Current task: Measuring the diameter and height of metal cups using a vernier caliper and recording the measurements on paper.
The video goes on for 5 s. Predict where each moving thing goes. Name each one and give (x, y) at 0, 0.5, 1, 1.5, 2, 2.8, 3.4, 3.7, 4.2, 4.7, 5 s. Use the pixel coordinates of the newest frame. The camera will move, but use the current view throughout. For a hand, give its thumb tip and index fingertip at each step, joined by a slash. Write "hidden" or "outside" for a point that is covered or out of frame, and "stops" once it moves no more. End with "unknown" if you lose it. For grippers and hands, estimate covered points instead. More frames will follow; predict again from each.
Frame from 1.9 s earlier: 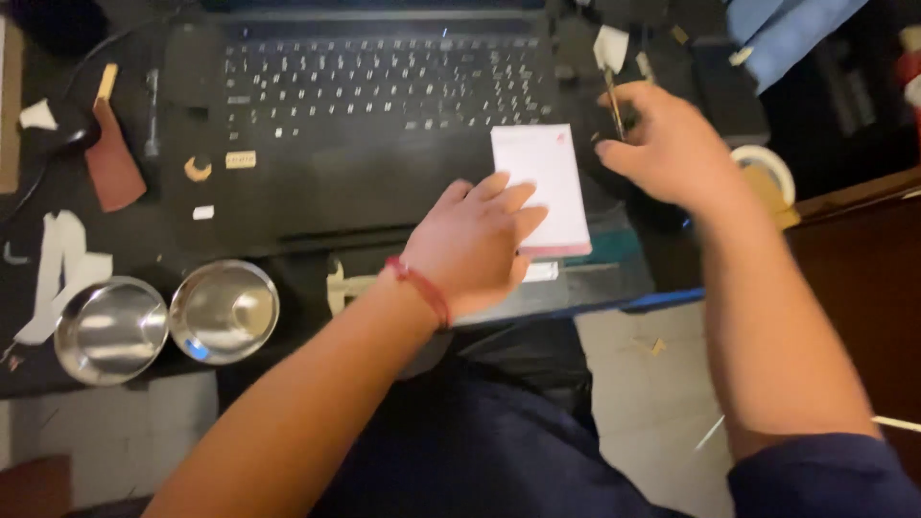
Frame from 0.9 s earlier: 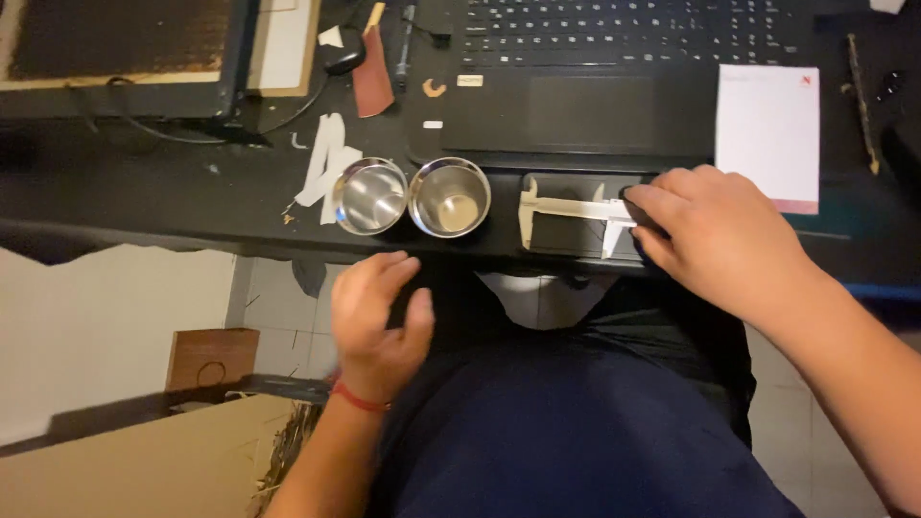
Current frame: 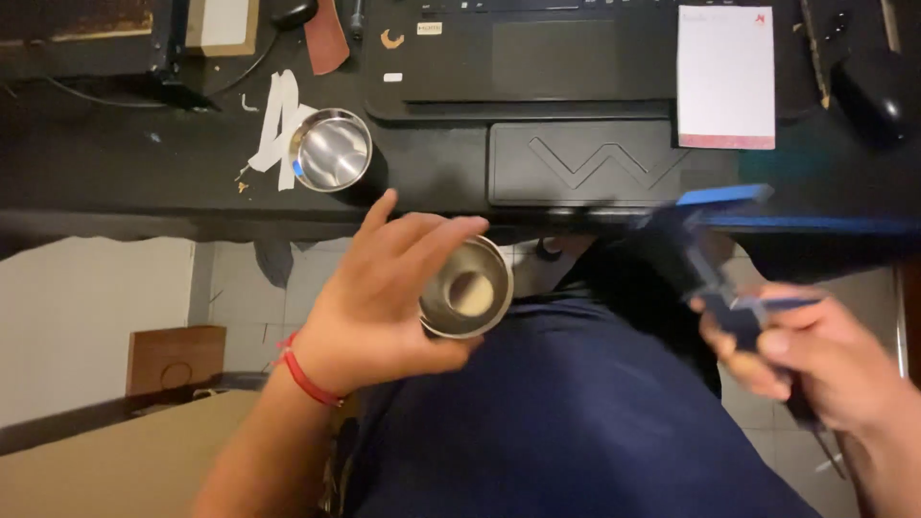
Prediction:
steel vernier caliper: (724, 295) (648, 270) (499, 159) (587, 200) (629, 273) (617, 342) (591, 361) (580, 367) (581, 381) stops
black steel cup with shiny interior: (465, 286) (445, 164) (451, 160) (464, 248) (515, 358) (537, 408) (531, 413) (536, 410) (537, 412) (540, 407) (539, 420)
left hand: (470, 340)/(483, 231) (460, 205)/(414, 113) (475, 204)/(386, 112) (491, 293)/(450, 199) (536, 418)/(509, 291) (546, 458)/(526, 313) (532, 460)/(509, 309) (466, 337)/(535, 314) (461, 359)/(545, 321) (475, 341)/(551, 353) (461, 368)/(552, 352)
right hand: (761, 342)/(695, 310) (692, 321)/(653, 237) (565, 210)/(520, 146) (648, 272)/(628, 188) (727, 299)/(689, 229) (701, 368)/(678, 304) (698, 388)/(645, 324) (685, 389)/(629, 336) (666, 407)/(623, 349) (664, 400)/(617, 342) (680, 402)/(624, 346)

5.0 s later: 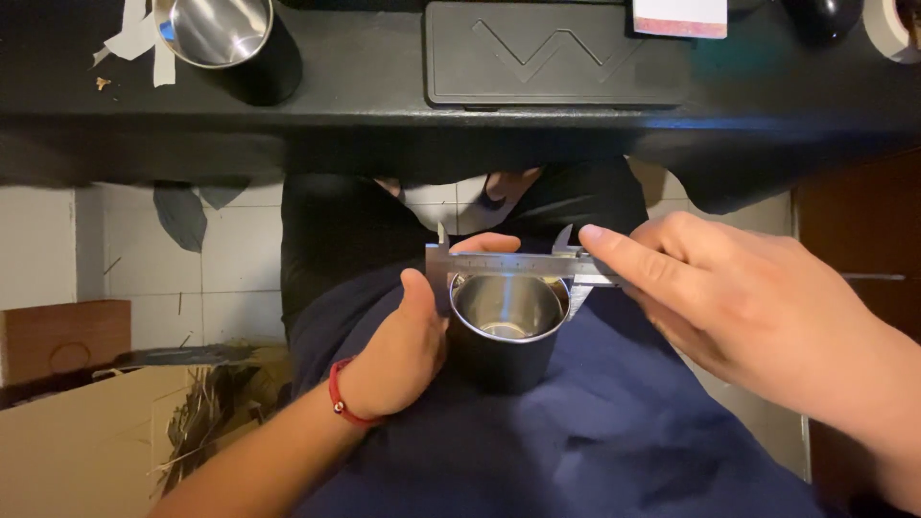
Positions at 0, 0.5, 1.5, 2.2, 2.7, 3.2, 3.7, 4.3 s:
steel vernier caliper: (561, 266) (574, 263) (579, 256) (575, 258) (574, 257) (582, 254) (583, 249) (580, 244)
left hand: (414, 262)/(516, 247) (433, 262)/(524, 228) (503, 370)/(514, 243) (491, 354)/(516, 241) (510, 381)/(519, 235) (514, 376)/(521, 237) (514, 371)/(514, 240) (515, 358)/(498, 219)
right hand: (649, 292)/(595, 233) (647, 290)/(615, 237) (662, 285)/(651, 203) (668, 280)/(652, 217) (664, 280)/(655, 214) (661, 275)/(654, 210) (657, 275)/(653, 207) (655, 273)/(647, 202)

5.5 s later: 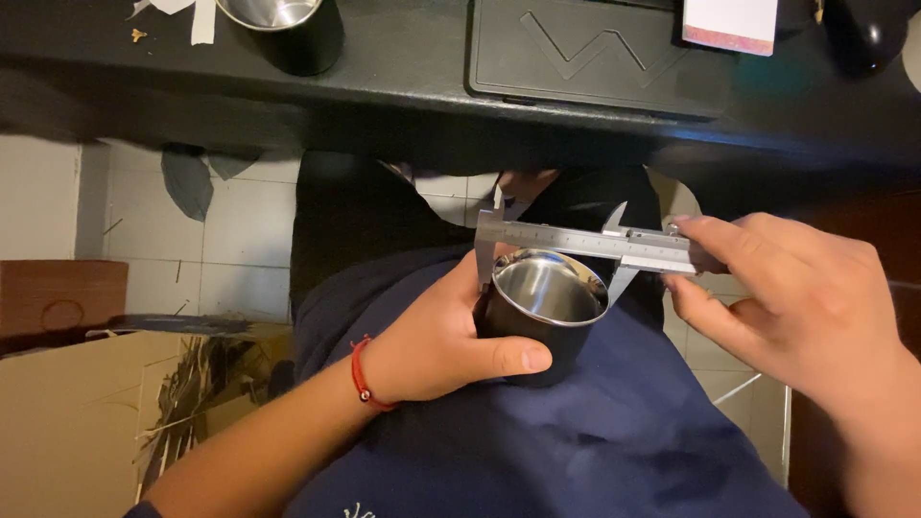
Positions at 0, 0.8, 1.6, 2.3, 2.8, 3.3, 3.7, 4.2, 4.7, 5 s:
steel vernier caliper: (607, 246) (608, 242) (598, 257) (601, 244) (602, 261) (629, 343) (655, 212) (692, 129) (633, 104) (570, 119)
black steel cup with shiny interior: (544, 304) (542, 302) (538, 307) (537, 303) (543, 313) (548, 358) (514, 255) (425, 43) (412, 31) (424, 44)
left hand: (544, 358)/(554, 269) (542, 356)/(548, 264) (541, 362)/(542, 235) (539, 356)/(540, 269) (543, 374)/(549, 253) (546, 446)/(551, 261) (518, 313)/(498, 145) (457, 88)/outside (425, 77)/outside (427, 78)/outside
right hand: (676, 265)/(689, 227) (680, 262)/(689, 217) (694, 279)/(678, 227) (693, 275)/(685, 211) (696, 287)/(690, 223) (732, 361)/(724, 313) (734, 231)/(752, 189) (735, 173)/(772, 108) (681, 125)/(705, 89) (638, 123)/(651, 93)

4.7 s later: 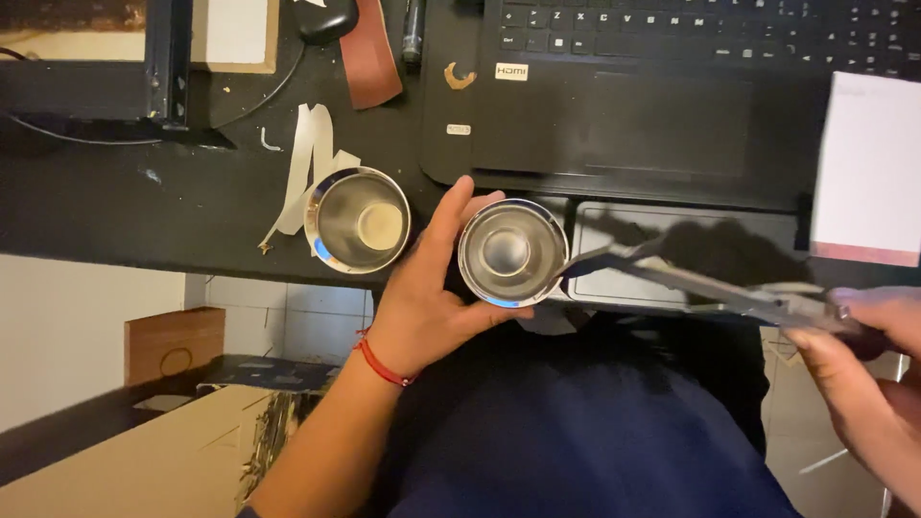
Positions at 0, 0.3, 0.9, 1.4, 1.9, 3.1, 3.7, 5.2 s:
steel vernier caliper: (741, 295) (667, 299) (624, 308) (601, 294) (608, 281) (607, 253) (593, 260) (590, 259)
black steel cup with shiny interior: (512, 253) (524, 269) (529, 265) (525, 279) stops
left hand: (528, 318)/(466, 181) (530, 321)/(484, 191) (458, 257)/(480, 246) (452, 262)/(472, 252) (470, 274)/(486, 239) (460, 277)/(478, 251) (458, 284)/(471, 270) (450, 280)/(459, 277)
right hand: (801, 335)/(832, 303) (749, 328)/(763, 289) (733, 333)/(722, 274) (712, 314)/(689, 262) (697, 305)/(695, 259) (691, 274)/(697, 236) (685, 275)/(685, 246) (683, 260)/(676, 234)

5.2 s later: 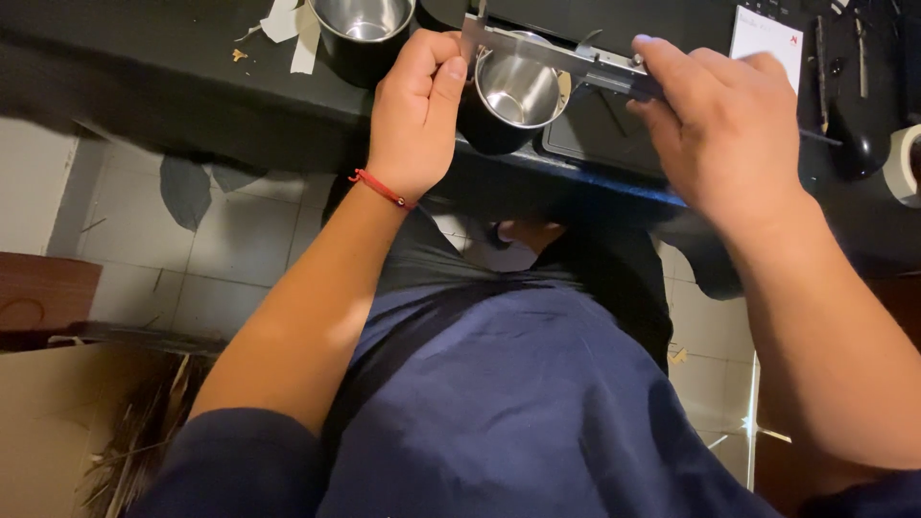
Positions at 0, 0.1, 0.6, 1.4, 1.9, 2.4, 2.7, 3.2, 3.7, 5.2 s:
left hand: (453, 64)/(459, 73) (455, 63)/(457, 74) (452, 63)/(457, 73) (454, 61)/(458, 76) (454, 60)/(459, 73) (454, 61)/(462, 72) (456, 61)/(461, 71) (456, 61)/(464, 70) (457, 58)/(468, 66) (457, 62)/(476, 53)
right hand: (643, 98)/(647, 48) (641, 99)/(645, 42) (633, 103)/(640, 34) (636, 104)/(634, 23) (634, 105)/(633, 26) (633, 102)/(633, 32) (637, 105)/(640, 55) (637, 103)/(633, 33) (638, 104)/(626, 33) (635, 105)/(638, 51)

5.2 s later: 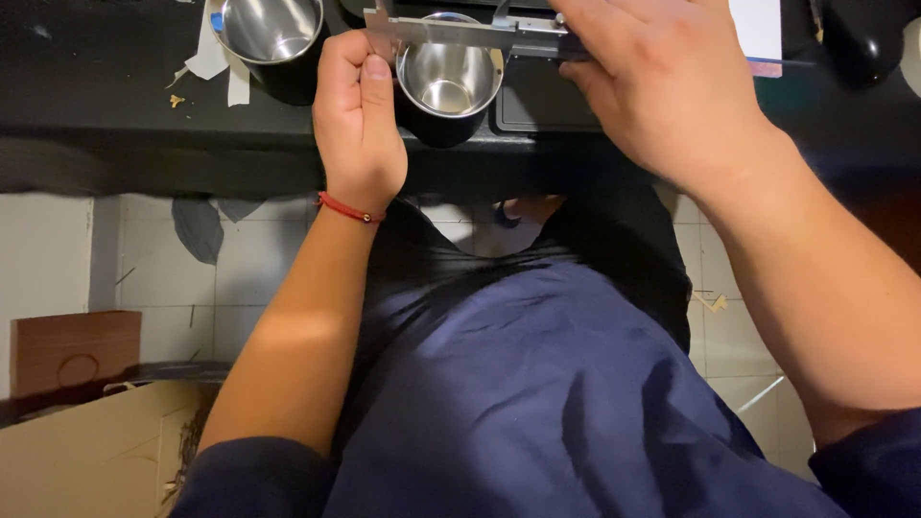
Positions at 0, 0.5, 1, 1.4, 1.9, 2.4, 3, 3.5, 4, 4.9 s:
steel vernier caliper: (497, 37) (498, 36) (500, 36) (555, 162) (607, 229) (602, 228) (608, 240) (602, 242) (599, 239) (595, 240)
black steel cup with shiny interior: (448, 79) (448, 79) (449, 78) (504, 233) (554, 290) stops
left hand: (370, 64)/(391, 49) (381, 69)/(393, 43) (472, 122)/outside (525, 239)/(485, 180) (583, 307)/(533, 222) (587, 301)/(541, 217) (595, 326)/(552, 246) (595, 312)/(544, 226) (591, 307)/(537, 218) (594, 313)/(538, 226)
right hand: (577, 65)/(560, 7) (578, 61)/(592, 30) (580, 67)/(583, 26) (625, 198)/(587, 136) (667, 273)/(648, 210) (663, 268)/(641, 208) (671, 282)/(651, 216) (664, 284)/(644, 221) (659, 278)/(637, 215) (656, 273)/(636, 211)

